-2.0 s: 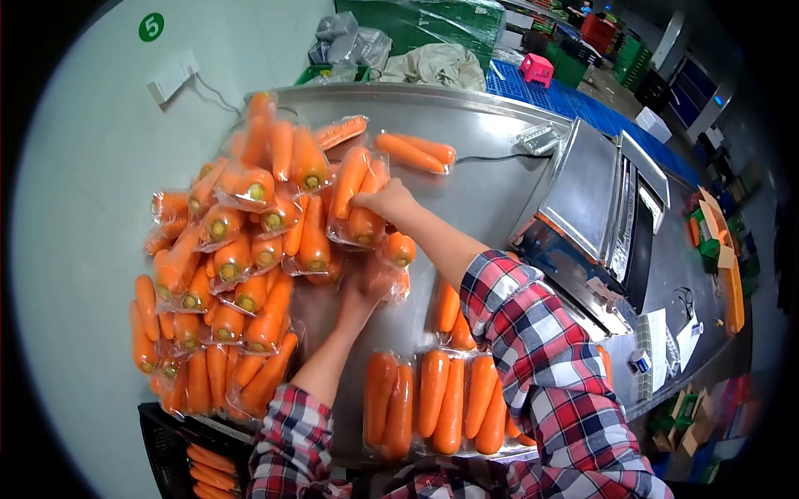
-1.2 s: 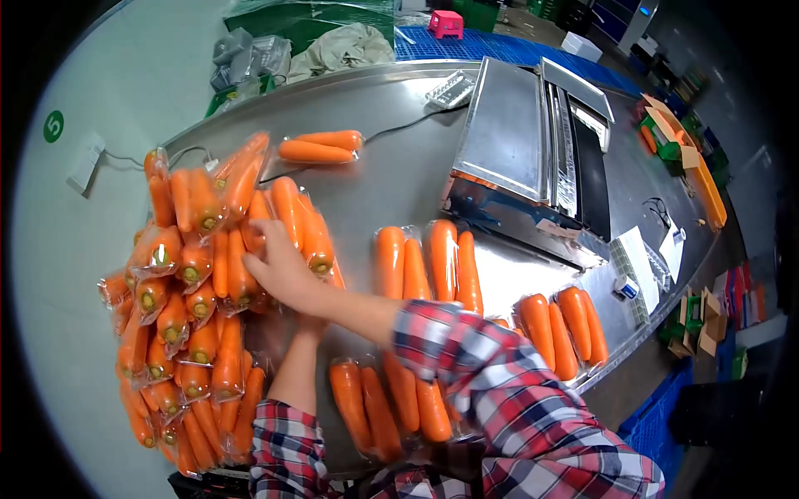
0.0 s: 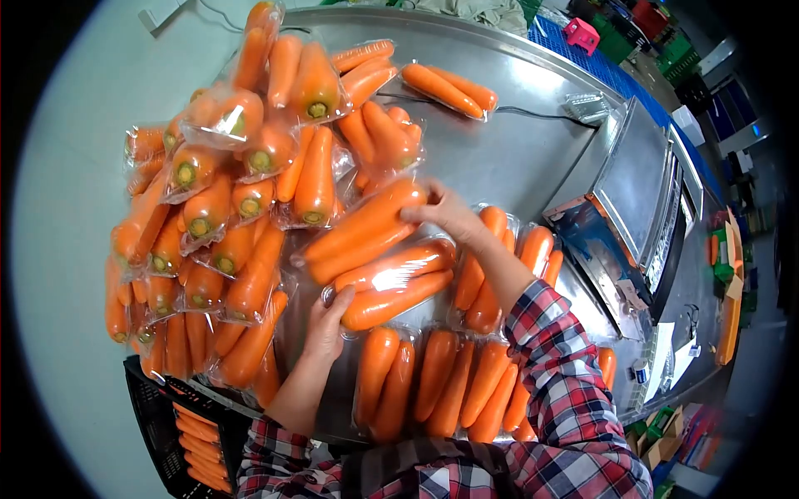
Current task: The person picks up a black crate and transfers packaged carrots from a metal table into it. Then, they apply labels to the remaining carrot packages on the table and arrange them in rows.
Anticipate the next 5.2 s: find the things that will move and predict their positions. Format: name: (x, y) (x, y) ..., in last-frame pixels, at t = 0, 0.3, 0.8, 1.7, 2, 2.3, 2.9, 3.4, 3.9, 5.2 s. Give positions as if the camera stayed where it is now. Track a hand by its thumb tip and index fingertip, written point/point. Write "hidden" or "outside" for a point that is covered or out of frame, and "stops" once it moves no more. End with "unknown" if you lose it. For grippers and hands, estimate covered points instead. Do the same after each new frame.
wrapped carrot pack: (366, 231) (445, 180) (486, 154) stops
wrapped carrot pack: (396, 283) (394, 289) (426, 247) (431, 253) stops
roll of blue and white labels: (638, 372) (638, 372) (638, 372) (638, 372) (638, 372) (638, 372) (638, 372) (640, 366) (648, 433) outside
left hand: (348, 289)/(351, 278) (333, 304)/(344, 294) (389, 289)/(379, 263) (320, 450)/(320, 431) (468, 493)/(472, 488) (475, 477)/(472, 474) (536, 457)/(531, 454) (596, 457)/(592, 448) (646, 452)/(646, 430) outside
right hand: (407, 212)/(404, 190) (499, 141)/(496, 145) (468, 140)/(483, 126) outside/(427, 495) outside outside (583, 471)/(579, 472) (640, 378)/(648, 360) (653, 445)/(657, 421) outside

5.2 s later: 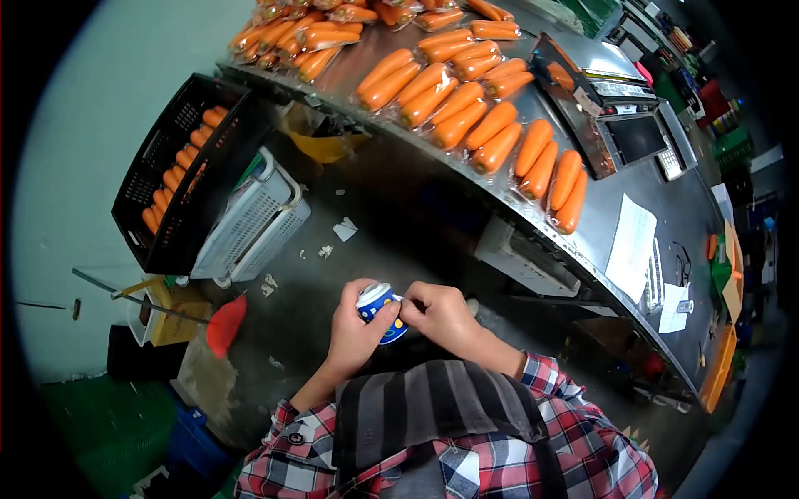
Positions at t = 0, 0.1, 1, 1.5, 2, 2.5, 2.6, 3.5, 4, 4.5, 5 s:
roll of blue and white labels: (381, 312) (367, 321) (319, 347) (244, 331) (259, 277) (238, 319) (214, 336) (178, 406) (207, 395) (165, 385) (161, 357)
clear plastic tray: hidden hidden hidden hidden hidden hidden hidden (158, 352) (213, 330) (182, 371) (146, 341)
left hand: (395, 306)/(376, 287) (375, 314)/(362, 298) (300, 339)/(311, 321) (253, 312)/(281, 283) (280, 267)/(303, 259) (307, 306)/(299, 296) (279, 317)/(273, 304) (176, 415)/(179, 397) (206, 400)/(213, 396) (165, 394)/(166, 392) (159, 365)/(159, 358)
right hand: (407, 306)/(413, 305) (388, 318)/(395, 315) (339, 322)/(343, 325) (260, 228)/(270, 236) (378, 30)/(430, 42) (124, 220)/(131, 230) (93, 243)/(96, 251) (157, 345)/(163, 346) (214, 325)/(215, 320) (186, 362)/(187, 359) (160, 343)/(169, 342)

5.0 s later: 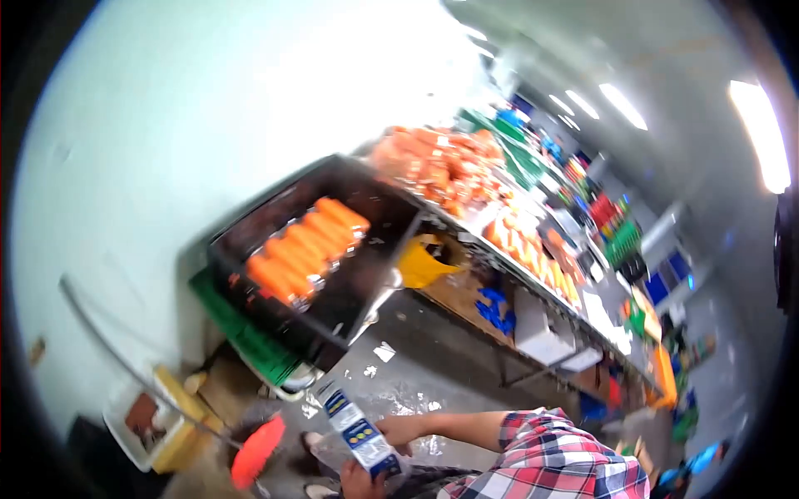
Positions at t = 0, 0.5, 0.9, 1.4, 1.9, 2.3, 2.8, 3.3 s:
roll of blue and white labels: (378, 464) (490, 366) (502, 325) (481, 327) (442, 332) (426, 343) (456, 350) (514, 278)
clear plastic tray: (340, 452) (468, 354) (479, 320) (464, 312) (416, 335) (390, 334) (395, 325) (395, 325)
left hand: (384, 474)/(378, 467) (498, 378)/(492, 370) (497, 323)/(497, 327) (480, 328)/(477, 329) (449, 334)/(448, 334) (433, 344)/(432, 344) (461, 339)/(458, 339) (516, 282)/(507, 280)
right hand: (374, 444)/(375, 443) (484, 373)/(481, 379) (494, 342)/(488, 346) (475, 336)/(468, 337) (427, 349)/(425, 354) (396, 344)/(398, 347) (453, 347)/(450, 355) (516, 275)/(513, 274)

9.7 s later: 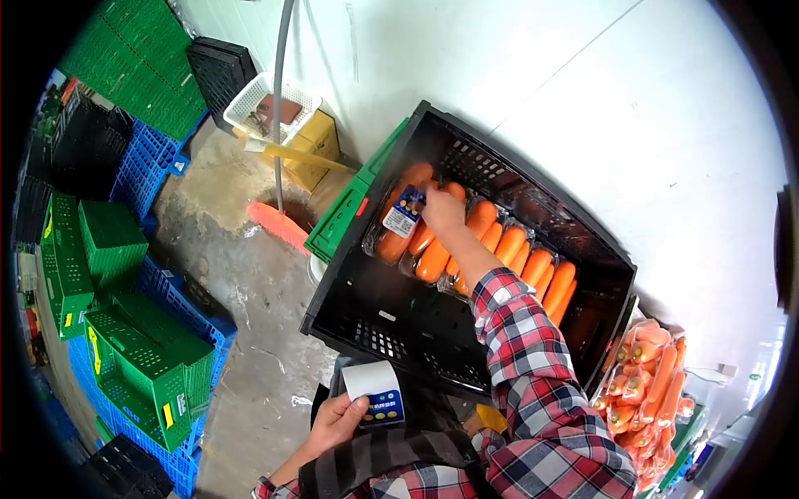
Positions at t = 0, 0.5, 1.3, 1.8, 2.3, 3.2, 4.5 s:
roll of blue and white labels: (377, 399) (384, 401) (370, 405) (363, 406) (343, 414) (441, 431) (411, 412)
blue and white sticker label: hidden hidden hidden (474, 314) (438, 233) stops
left hand: (360, 399)/(373, 390) (371, 396)/(378, 413) (380, 413)/(385, 426) (336, 395)/(347, 391) (356, 441)/(360, 421) (444, 441)/(446, 434) (391, 405)/(398, 413)
right hand: (425, 200)/(434, 185) (406, 406)/(403, 397) (415, 426)/(414, 418) (500, 308)/(507, 306) (451, 223)/(461, 206) (464, 440)/(465, 436) (455, 391)/(456, 374)

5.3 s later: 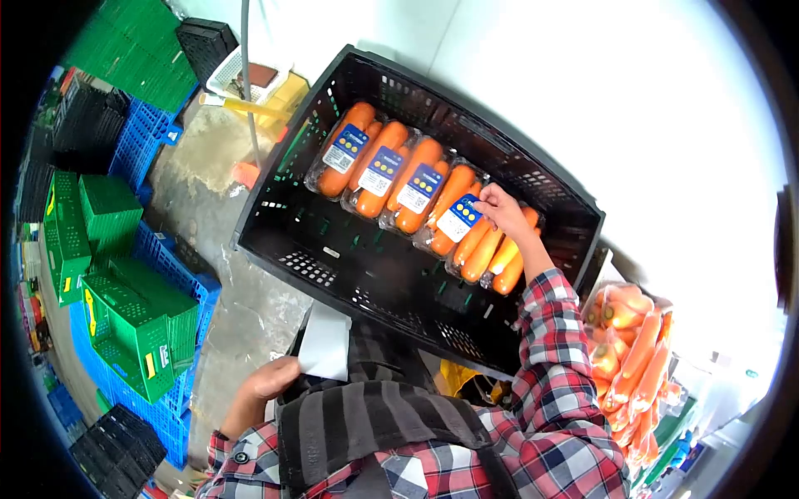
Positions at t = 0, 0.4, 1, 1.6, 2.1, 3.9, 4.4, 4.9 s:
roll of blue and white labels: (322, 349) (328, 337) (347, 337) (328, 343) (367, 366) (393, 399) (372, 440) (367, 477)
blue and white sticker label: hidden (333, 349) (424, 340) (487, 238) stops
left hand: (300, 363)/(316, 365) (314, 335)/(319, 347) (311, 326)/(323, 322) (324, 378)/(331, 371) (366, 365)/(362, 372) (390, 391)/(390, 390) (376, 423)/(383, 420) (369, 466)/(376, 456)
right hand: (475, 204)/(481, 201) (450, 217)/(459, 201) (460, 338)/(463, 335) (497, 231)/(507, 220) (392, 388)/(390, 375) (449, 413)/(456, 400) (367, 461)/(386, 457) (364, 496)/(377, 496)

